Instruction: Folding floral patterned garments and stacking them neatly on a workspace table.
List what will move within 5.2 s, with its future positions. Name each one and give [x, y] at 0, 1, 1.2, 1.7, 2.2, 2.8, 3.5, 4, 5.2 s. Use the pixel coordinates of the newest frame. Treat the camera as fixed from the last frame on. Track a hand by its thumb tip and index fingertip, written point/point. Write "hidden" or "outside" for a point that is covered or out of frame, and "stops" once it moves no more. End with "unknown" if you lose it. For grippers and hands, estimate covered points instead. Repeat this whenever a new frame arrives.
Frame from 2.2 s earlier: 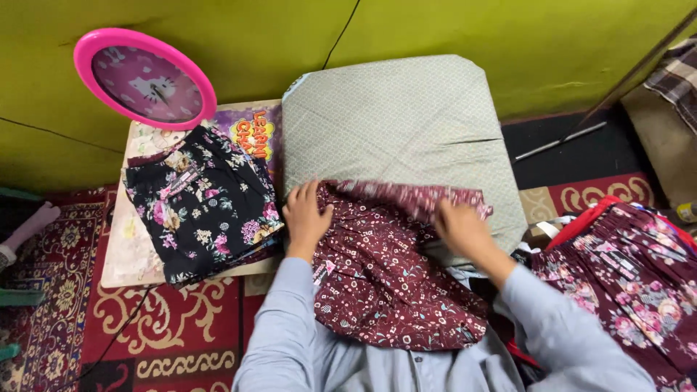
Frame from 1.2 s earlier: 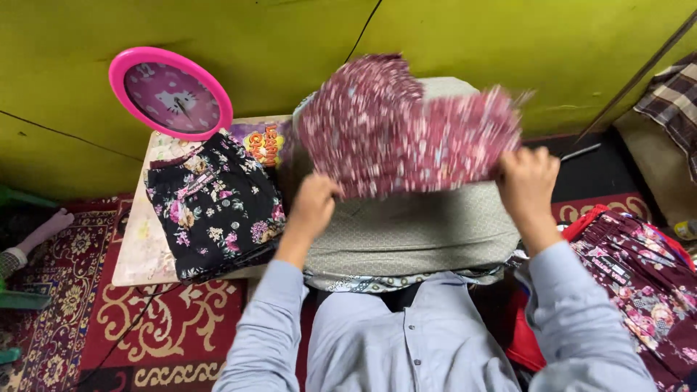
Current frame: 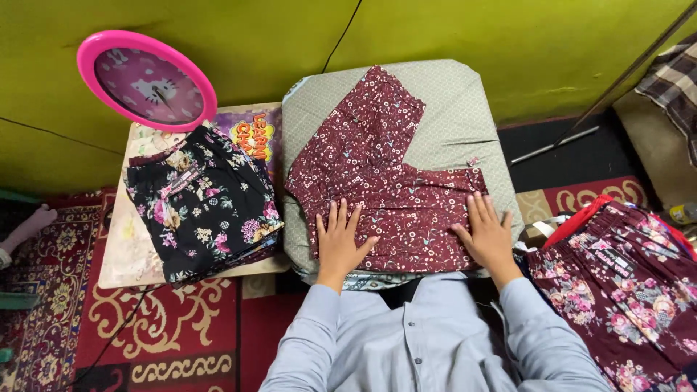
maroon shorts with small floral print: [376, 187] [375, 182] [379, 202] [376, 236] [376, 237] [374, 239] [370, 243] [375, 264] [375, 185]
left hand: [377, 239]/[359, 207] [390, 256]/[393, 249] [364, 263]/[367, 257] [363, 226]/[355, 198] [372, 223]/[347, 182] [373, 228]/[344, 185] [347, 214]/[332, 182] [309, 197]/[310, 187] [332, 254]/[332, 245]
right hand: [445, 225]/[464, 197] [446, 190]/[447, 171] [449, 221]/[448, 212] [444, 194]/[454, 178] [384, 212]/[386, 191] [365, 221]/[365, 182] [408, 205]/[418, 200] [410, 249]/[411, 240] [474, 252]/[488, 227]

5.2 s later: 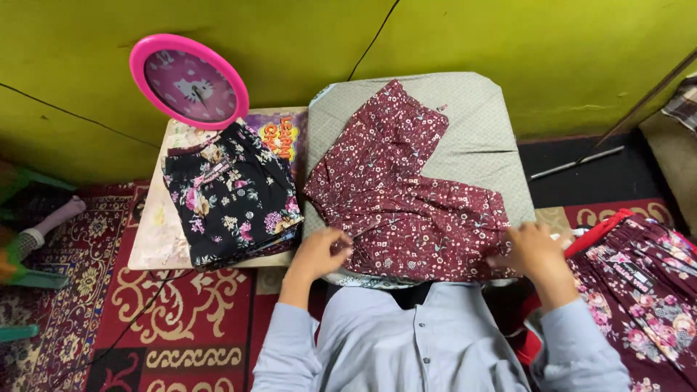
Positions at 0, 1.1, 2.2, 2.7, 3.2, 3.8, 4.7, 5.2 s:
maroon shorts with small floral print: [394, 191] [393, 193] [396, 189] [406, 236] [405, 252] [405, 253] [403, 252] [400, 250]
left hand: [350, 254]/[350, 245] [395, 247]/[384, 216] [406, 251]/[408, 245] [380, 282]/[385, 274] [388, 237]/[369, 200] [388, 245]/[365, 201] [355, 241]/[340, 218] [330, 250]/[309, 234]
right hand: [488, 261]/[503, 238] [403, 229]/[416, 197] [461, 208]/[462, 186] [480, 274]/[478, 272] [389, 241]/[392, 210] [377, 244]/[372, 201] [441, 258]/[448, 227] [436, 272]/[444, 269]

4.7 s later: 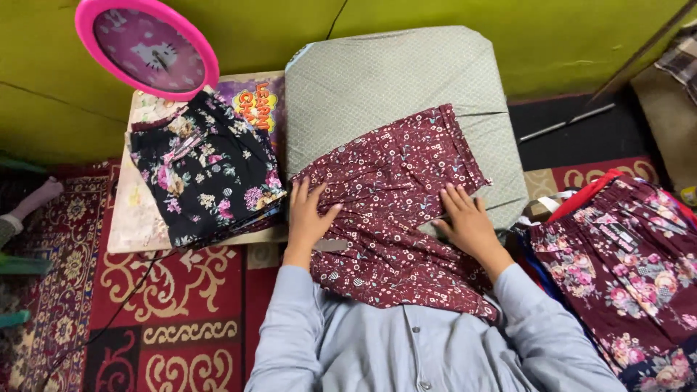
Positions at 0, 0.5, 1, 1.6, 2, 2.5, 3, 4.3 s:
maroon shorts with small floral print: [392, 218] [389, 216] [399, 222] [387, 249] [394, 142] [384, 135] [381, 162] [384, 158]
left hand: [342, 208]/[326, 185] [316, 219]/[294, 202] [345, 227]/[343, 221] [300, 241]/[296, 226] [287, 146]/[271, 139] [327, 202]/[339, 184] [319, 231]/[334, 225] [378, 249]/[378, 232]
right hand: [431, 222]/[439, 191] [425, 238]/[434, 234] [436, 152]/[417, 124] [447, 251]/[441, 231] [495, 133]/[490, 115] [500, 189]/[495, 179] [479, 214]/[493, 204] [449, 156]/[454, 137]

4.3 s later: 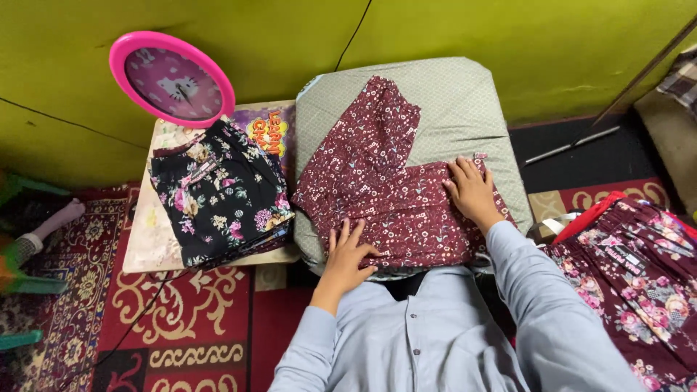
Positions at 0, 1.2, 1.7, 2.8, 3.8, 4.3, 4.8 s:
maroon shorts with small floral print: [381, 183] [390, 232] [395, 236] [398, 250] [397, 249] [388, 267] [399, 230]
left hand: [376, 272]/[377, 255] [371, 230]/[355, 202] [374, 237]/[358, 204] [388, 246]/[362, 204] [348, 222]/[330, 194] [312, 257]/[318, 244] [309, 205]/[301, 195]
right hand: [444, 181]/[449, 163] [442, 173]/[452, 170] [476, 203]/[487, 186] [430, 204]/[449, 180] [439, 195]/[442, 187] [428, 289]/[438, 261] [473, 204]/[471, 191]

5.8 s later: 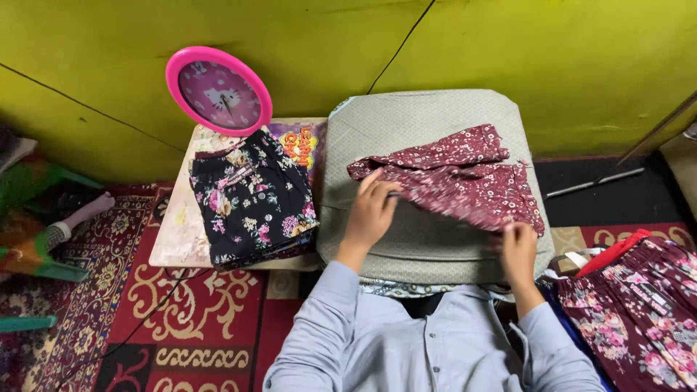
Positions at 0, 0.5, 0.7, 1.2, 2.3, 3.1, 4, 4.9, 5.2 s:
maroon shorts with small floral print: [452, 180] [463, 188] [436, 157] [420, 182] [427, 192] [433, 192] [430, 196] [421, 250] [421, 251]
left hand: [395, 199]/[399, 194] [405, 168]/[406, 156] [337, 143]/[333, 136] [359, 226]/[338, 211] [386, 239]/[380, 215] [368, 249]/[371, 245] [374, 220]/[374, 216] [386, 248]/[372, 218] [389, 251]/[369, 215]
right hand: [505, 230]/[512, 227] [630, 148]/[631, 143] [504, 79]/[517, 53] [507, 209]/[507, 194] [394, 259]/[399, 224] [435, 277]/[448, 264] [455, 262]/[459, 231] [391, 248]/[395, 217] [449, 216]/[460, 188]

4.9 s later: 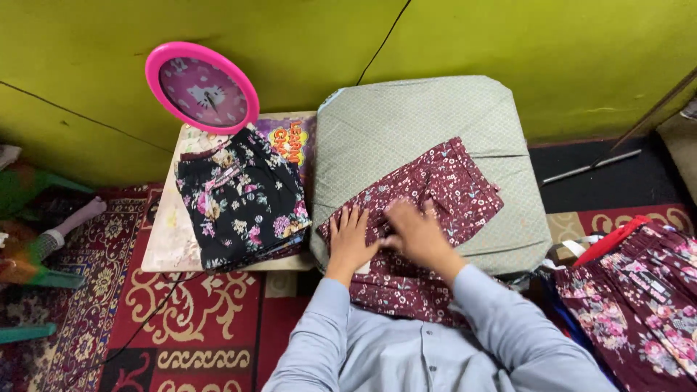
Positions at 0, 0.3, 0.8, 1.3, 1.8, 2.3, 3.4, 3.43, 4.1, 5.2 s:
maroon shorts with small floral print: [419, 240] [419, 240] [421, 237] [422, 236] [430, 198] [431, 209] [438, 214] [437, 215] [436, 218] [416, 222]
left hand: [383, 239]/[368, 208] [386, 241]/[365, 205] [386, 241]/[365, 204] [351, 217]/[343, 192] [347, 174]/[343, 153] [338, 253]/[349, 245] [350, 244]/[343, 235] [350, 243]/[343, 234] [339, 223]/[338, 222] [316, 244]/[310, 243]
right hand: [388, 238]/[391, 206] [447, 203]/[459, 173] [405, 198]/[399, 179] [472, 181]/[473, 153] [483, 148]/[499, 112] [490, 293]/[493, 276] [506, 295]/[516, 285] [506, 294]/[516, 285] [531, 282]/[529, 270] [473, 186]/[471, 185]

